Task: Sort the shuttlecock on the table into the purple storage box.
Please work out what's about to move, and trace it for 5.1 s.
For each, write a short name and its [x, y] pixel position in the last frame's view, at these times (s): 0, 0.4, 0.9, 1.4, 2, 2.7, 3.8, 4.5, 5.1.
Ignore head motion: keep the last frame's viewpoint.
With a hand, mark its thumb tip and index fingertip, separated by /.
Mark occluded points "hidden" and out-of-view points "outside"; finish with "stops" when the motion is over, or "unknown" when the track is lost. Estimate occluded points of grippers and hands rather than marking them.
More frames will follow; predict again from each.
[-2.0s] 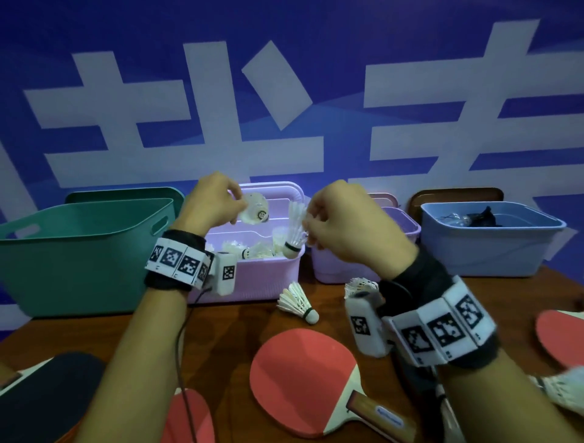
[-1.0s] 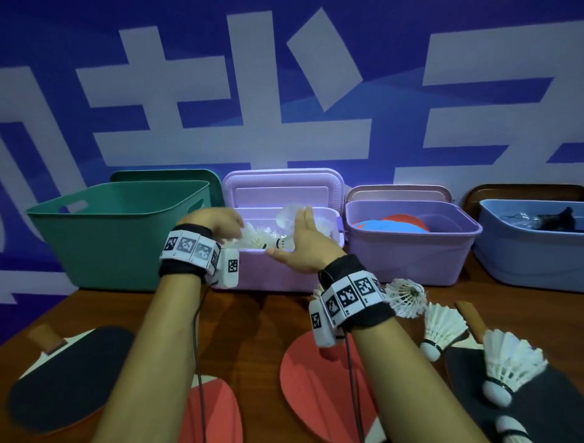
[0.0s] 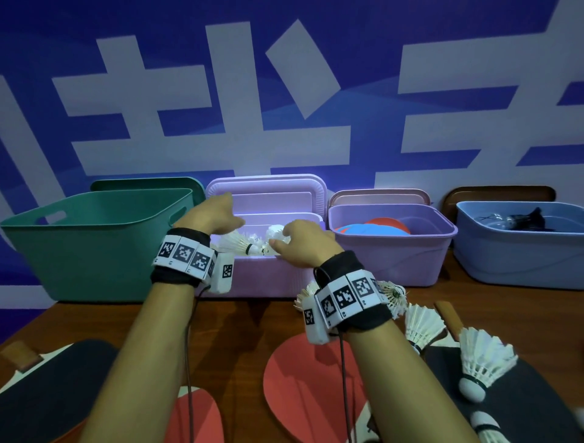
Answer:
white shuttlecock: [277, 235] [288, 245] [309, 264] [309, 264] hidden hidden hidden hidden hidden
white shuttlecock: [489, 429] [489, 429] [489, 429] [515, 423] [344, 211] [225, 210] [212, 235] [203, 242] hidden
white shuttlecock: hidden outside outside outside [379, 305] [269, 222] [276, 232] [281, 229] [278, 236]
left hand: [243, 218]/[230, 202] [334, 209]/[327, 211] outside [510, 403]/[489, 409] [323, 205]/[321, 221] [209, 215]/[217, 225] [203, 240]/[213, 240] [198, 227]/[204, 232] [208, 245]/[211, 248]
right hand: [269, 240]/[285, 238] [337, 229]/[363, 242] outside outside [345, 263]/[367, 269] [266, 218]/[279, 224] [279, 236]/[293, 237] [285, 225]/[292, 228] [290, 233]/[292, 228]

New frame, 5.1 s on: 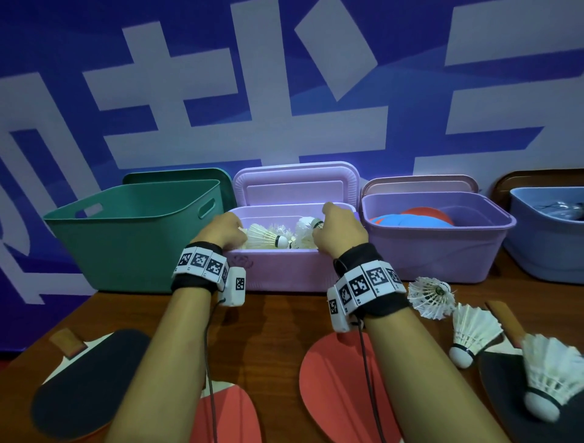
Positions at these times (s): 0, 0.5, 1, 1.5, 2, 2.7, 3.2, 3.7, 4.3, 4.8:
white shuttlecock: [363, 310] [363, 310] [363, 310] [363, 310] [363, 310] [371, 311] [363, 247] [266, 204] [247, 223] hidden
white shuttlecock: [431, 298] [431, 298] [431, 298] [431, 298] [421, 297] [403, 260] [384, 224] [300, 194] [275, 220] [279, 222]
left hand: [237, 237]/[240, 240] [266, 239]/[264, 232] [282, 195]/[279, 188] [371, 274]/[368, 261] unknown
right hand: [322, 225]/[324, 219] [331, 232]/[331, 223] [317, 203]/[331, 209] [390, 253]/[412, 249] [401, 266]/[413, 250] [396, 257]/[416, 246] [386, 211]/[413, 215] [301, 212]/[315, 226] [268, 233]/[284, 241] [286, 214]/[299, 213]

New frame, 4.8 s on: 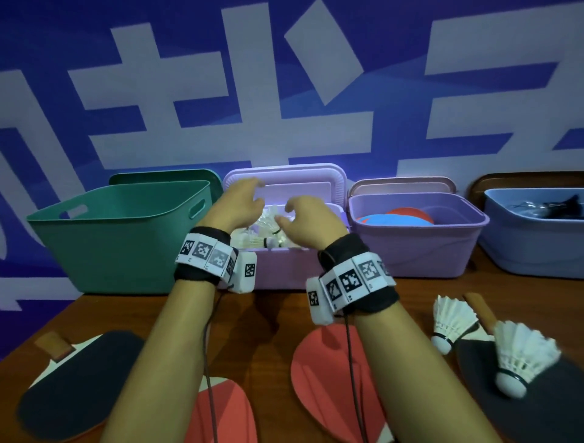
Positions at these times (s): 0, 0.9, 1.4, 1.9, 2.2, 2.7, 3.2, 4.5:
white shuttlecock: [451, 322] [475, 337] [472, 321] [474, 164] [319, 132] [249, 202] [250, 218] [265, 225]
white shuttlecock: [521, 356] [521, 356] [506, 360] [435, 257] [340, 222] [297, 203] [294, 209] hidden
left hand: [259, 197]/[262, 182] [459, 325]/[466, 306] [452, 310]/[445, 293] [430, 172]/[449, 174] [302, 141]/[313, 139] [241, 199]/[246, 195] [239, 218]/[244, 215] [256, 223]/[249, 235]
right hand: [277, 214]/[289, 214] [523, 365]/[558, 362] [498, 357]/[523, 352] [435, 257]/[434, 268] [342, 209]/[350, 232] [305, 194]/[310, 214] [304, 196]/[309, 220] [278, 227]/[289, 210]

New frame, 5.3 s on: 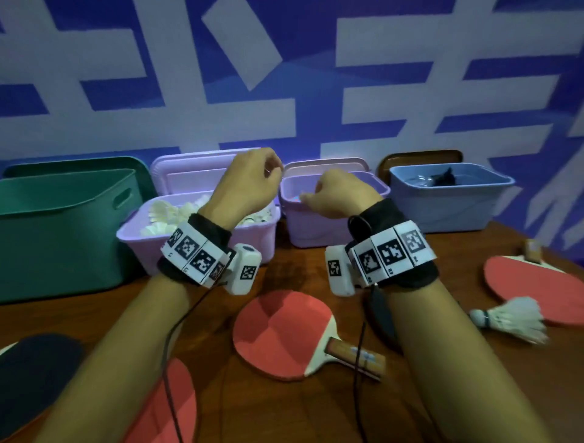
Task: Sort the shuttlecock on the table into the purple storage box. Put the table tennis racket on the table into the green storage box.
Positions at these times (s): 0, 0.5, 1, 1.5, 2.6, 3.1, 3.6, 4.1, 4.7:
white shuttlecock: [512, 319] [488, 323] [409, 246] [251, 197] hidden hidden hidden hidden hidden
red table tennis racket: [290, 336] [290, 336] [290, 336] [290, 336] [290, 336] [290, 336] [290, 336] [282, 328] [173, 248]
red table tennis racket: [169, 405] [169, 405] [169, 405] [169, 405] [169, 405] [169, 405] [169, 405] [169, 405] outside
left hand: [275, 169]/[280, 173] [398, 289]/[397, 285] [379, 273]/[373, 271] [227, 213]/[216, 218] [209, 211]/[196, 209] [216, 228]/[210, 230] [261, 198]/[253, 193] [154, 335]/[135, 336] [144, 333]/[129, 341]
right hand: [303, 194]/[319, 204] [492, 315]/[505, 307] [414, 250]/[419, 250] [238, 195]/[251, 193] [251, 205]/[256, 196] [259, 210]/[266, 204] [265, 297]/[272, 265] [275, 335]/[289, 284] [136, 225]/[158, 218]

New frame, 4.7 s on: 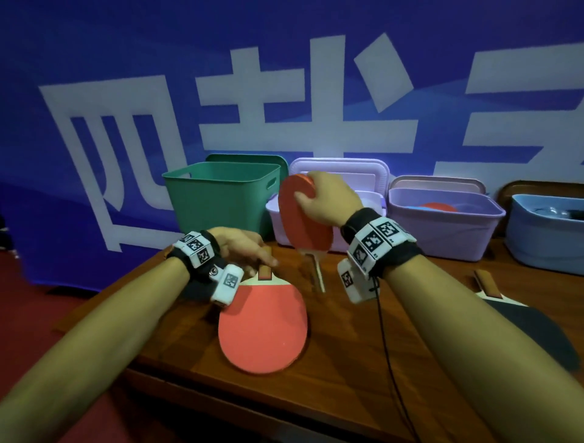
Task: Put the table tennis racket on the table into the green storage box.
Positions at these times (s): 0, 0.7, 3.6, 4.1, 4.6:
red table tennis racket: [306, 217] [291, 122] hidden hidden hidden
red table tennis racket: [263, 322] [232, 157] hidden hidden hidden
black and red table tennis racket: [197, 289] [197, 289] [197, 289] [202, 274] [251, 271]
left hand: [276, 268]/[268, 269] [194, 138]/[200, 148] [201, 146]/[202, 148] [171, 258]/[182, 256] [216, 256]/[213, 246]
right hand: [294, 194]/[305, 193] [303, 120]/[309, 121] [217, 191]/[226, 190] [233, 265]/[236, 259] [252, 251]/[262, 231]

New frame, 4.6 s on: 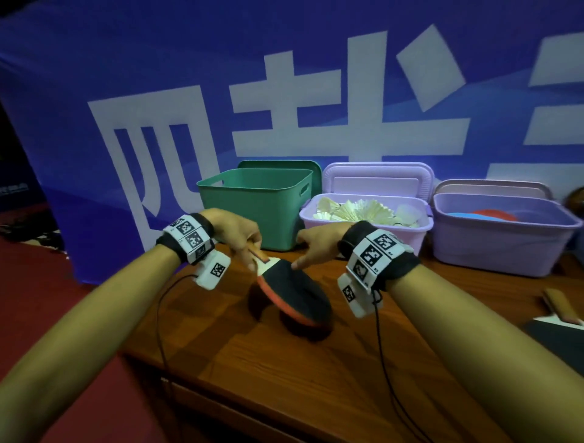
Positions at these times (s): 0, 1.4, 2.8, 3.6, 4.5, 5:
black and red table tennis racket: [292, 290] outside [492, 137] [302, 115] [246, 181] hidden
black and red table tennis racket: [561, 340] outside [480, 234] [339, 193] [275, 147] [254, 163]
left hand: [253, 269]/[249, 258] outside/[555, 278] [468, 165]/[450, 195] [277, 142]/[284, 154] [242, 161]/[242, 168] [229, 181]/[234, 184]
right hand: [291, 266]/[300, 244] outside [485, 182]/[496, 213] [373, 155]/[369, 171] [304, 96]/[299, 106] [286, 137]/[293, 140]

